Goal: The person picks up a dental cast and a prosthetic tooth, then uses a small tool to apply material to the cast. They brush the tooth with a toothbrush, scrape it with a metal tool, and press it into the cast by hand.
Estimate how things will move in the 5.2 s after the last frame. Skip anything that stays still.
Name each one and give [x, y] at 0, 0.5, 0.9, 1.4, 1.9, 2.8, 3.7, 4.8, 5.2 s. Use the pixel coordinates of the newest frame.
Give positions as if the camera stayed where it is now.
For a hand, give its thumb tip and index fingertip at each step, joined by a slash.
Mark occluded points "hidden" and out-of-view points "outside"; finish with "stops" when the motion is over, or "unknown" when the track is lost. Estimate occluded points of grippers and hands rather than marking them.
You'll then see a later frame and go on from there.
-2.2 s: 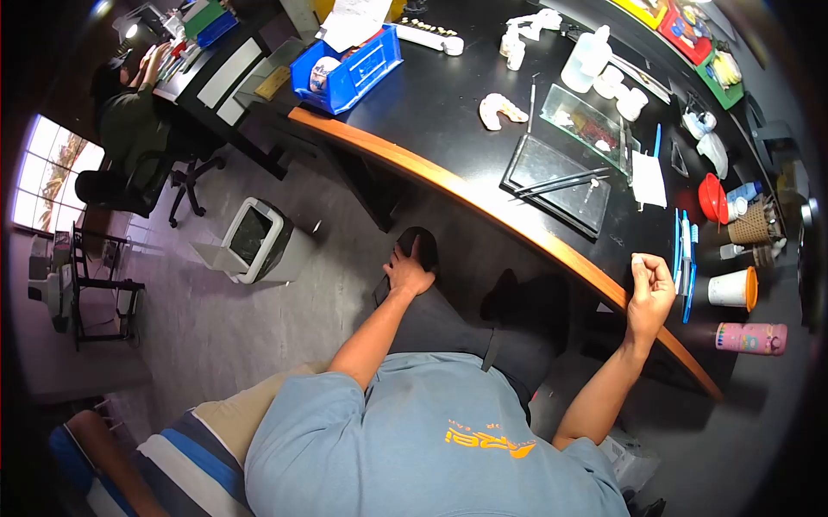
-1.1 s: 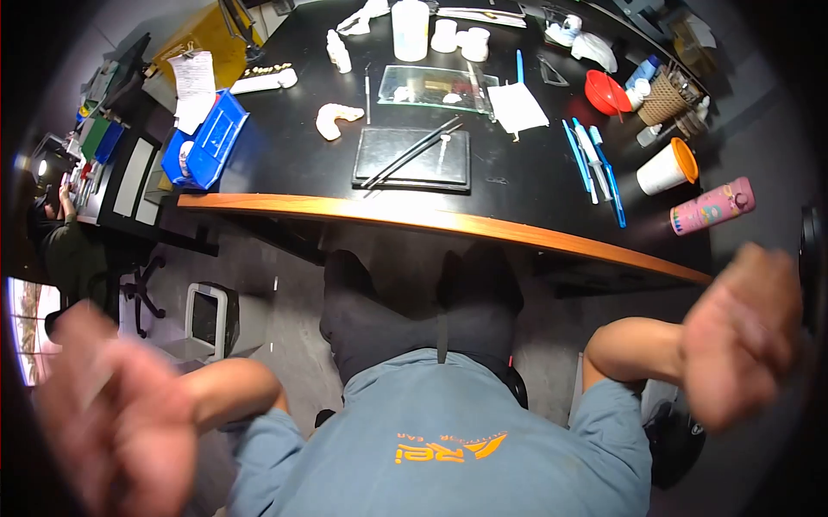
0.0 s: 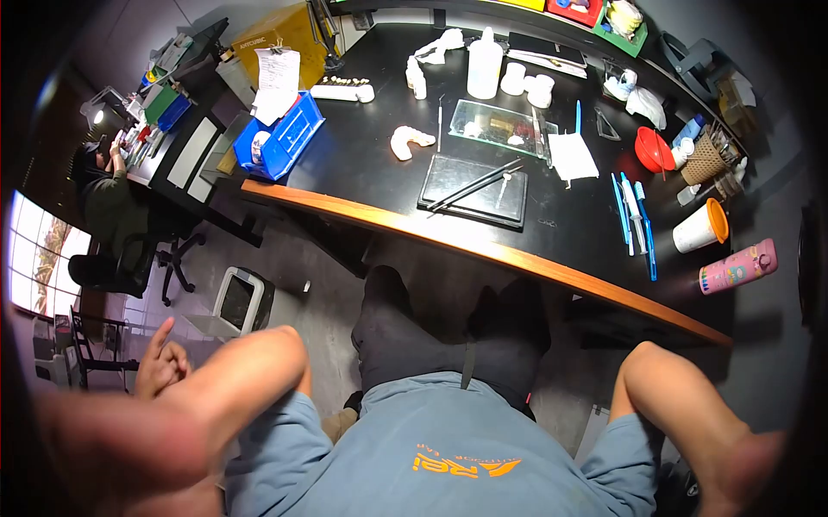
blue plastic bin with paper slip: [279, 137] [279, 137] [279, 137] [284, 131] [268, 109] [253, 145] [261, 140] [301, 111] hidden
small prosthetic tooth: hidden [518, 339] [543, 333] [573, 323] [578, 310] hidden hidden [594, 300] hidden

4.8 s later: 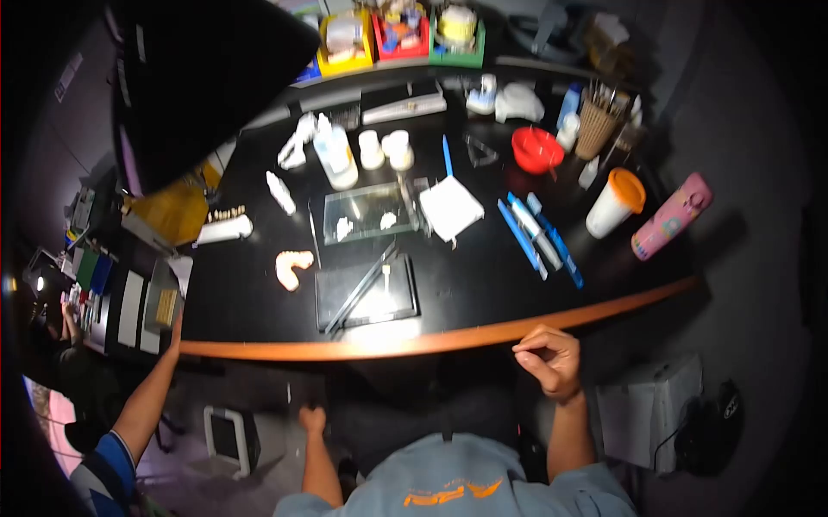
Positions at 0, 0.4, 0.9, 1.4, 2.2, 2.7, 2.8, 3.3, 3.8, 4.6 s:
left hand: [316, 405]/[311, 399] [346, 442]/[348, 450] [152, 358]/[187, 308] [158, 277]/[214, 236] [368, 465]/[366, 466] [359, 396]/[356, 395] [360, 372]/[356, 372] [339, 359]/[336, 359] [313, 403]/[309, 401] [384, 451]/[388, 448]
right hand: [519, 354]/[517, 352] [533, 395]/[532, 392] [498, 376]/[495, 374] [500, 385]/[497, 381] [520, 416]/[516, 421] [508, 420]/[508, 417] [510, 430]/[512, 422] [497, 407]/[496, 404] [505, 396]/[508, 388] [466, 443]/[467, 437]

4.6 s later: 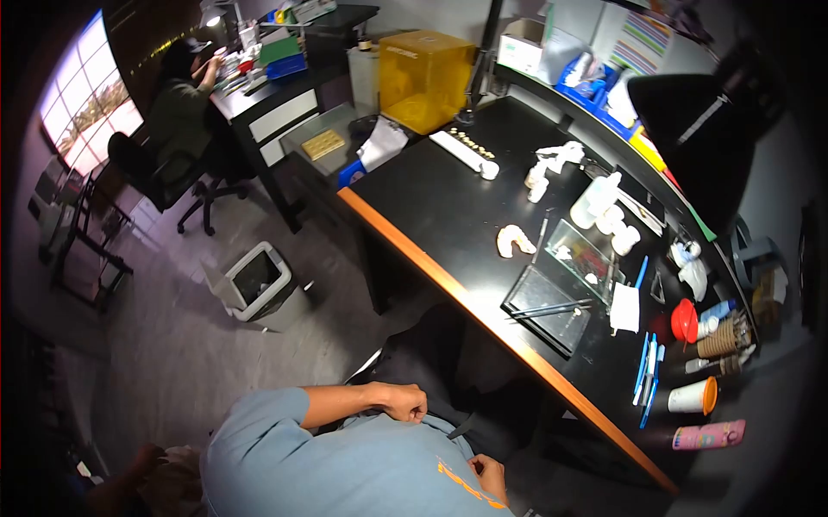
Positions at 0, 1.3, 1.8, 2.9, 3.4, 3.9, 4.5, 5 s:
horseshoe-shaped dental cast: [512, 238] [512, 238] [512, 238] [512, 238] [513, 237] [536, 226] [600, 267] [606, 273]
small prosthetic tooth: hidden hidden hidden [594, 358] [594, 361] [607, 349] [611, 269] [613, 276]
left hand: [409, 421]/[413, 421] [397, 418]/[395, 418] [379, 413]/[380, 414] [512, 213]/[513, 203] [513, 234]/[509, 225] [536, 221]/[535, 222] [603, 260]/[605, 261] [605, 274]/[612, 262]
right hand: [467, 466]/[470, 462] [458, 475]/[456, 470] [458, 460]/[452, 454] [596, 362]/[597, 360] [596, 364]/[597, 361] [608, 353]/[610, 351] [606, 280]/[611, 267] [605, 289]/[617, 273]

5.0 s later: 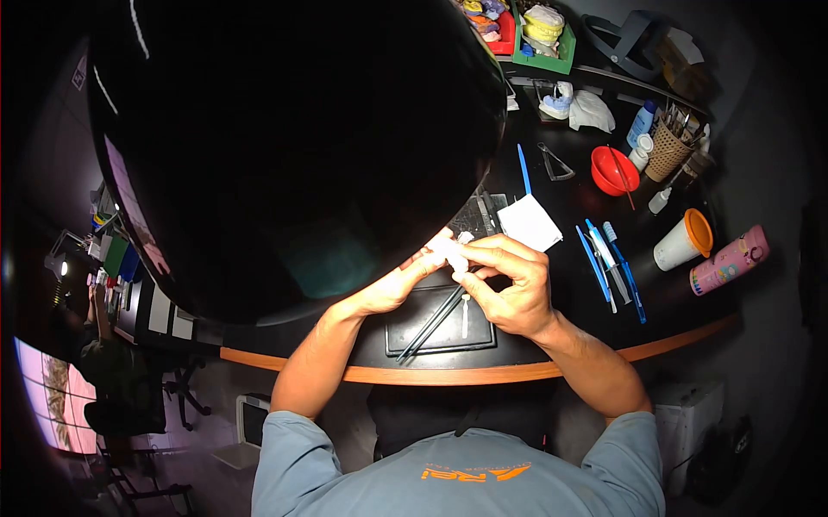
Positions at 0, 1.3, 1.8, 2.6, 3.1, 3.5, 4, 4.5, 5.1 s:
horseshoe-shaped dental cast: [449, 252] [447, 257] [463, 252] [468, 261] [459, 262] [462, 253] [462, 252] [462, 262] [459, 272]
small prosthetic tooth: [457, 252] [462, 261] [473, 251] [472, 251] [469, 249] [467, 246] [468, 245] [463, 253] [459, 261]
left hand: [445, 258]/[446, 235] [456, 272]/[455, 243] [449, 264]/[462, 233] [452, 252]/[469, 237] [443, 232]/[460, 253] [460, 264]/[463, 235] [461, 261]/[459, 241] [452, 257]/[456, 245] [452, 269]/[455, 260]
right hand: [460, 272]/[456, 249] [468, 269]/[463, 256] [475, 260]/[476, 249] [477, 257]/[480, 246] [478, 255]/[467, 249] [470, 257]/[468, 243] [473, 257]/[473, 239] [468, 264]/[466, 246] [464, 270]/[461, 255]

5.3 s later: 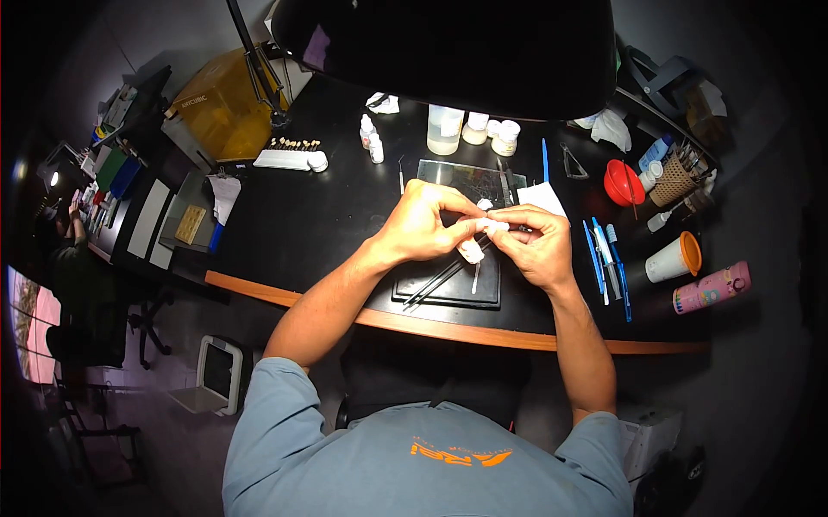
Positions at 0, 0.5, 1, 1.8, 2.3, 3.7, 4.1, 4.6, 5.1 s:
horseshoe-shaped dental cast: [480, 234] [474, 240] [476, 241] [471, 232] [464, 217] [456, 210] [432, 234] [433, 247] [448, 235]
left hand: [481, 225]/[483, 217] [472, 234]/[477, 222] [477, 233]/[476, 221] [474, 221]/[478, 214] [467, 211]/[470, 202] [457, 202]/[460, 193] [432, 224]/[435, 215] [430, 235]/[432, 224] [457, 232]/[461, 223]

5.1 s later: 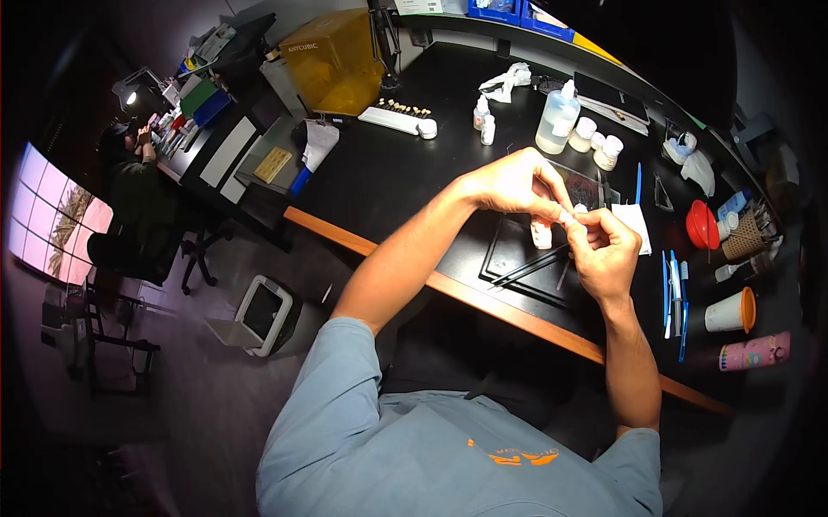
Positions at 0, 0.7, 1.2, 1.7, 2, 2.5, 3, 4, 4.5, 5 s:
horseshoe-shaped dental cast: [551, 225] [548, 225] [550, 225] [550, 226] [550, 225] [551, 225] [550, 226] [558, 217] [568, 233] [567, 233]
right hand: [567, 221]/[573, 223] [562, 222]/[568, 221] [564, 221]/[570, 222] [565, 221]/[571, 222] [565, 221]/[571, 222] [566, 220]/[572, 223] [565, 221]/[570, 223] [569, 224]/[576, 210] [580, 230]/[588, 232] [580, 229]/[586, 225]

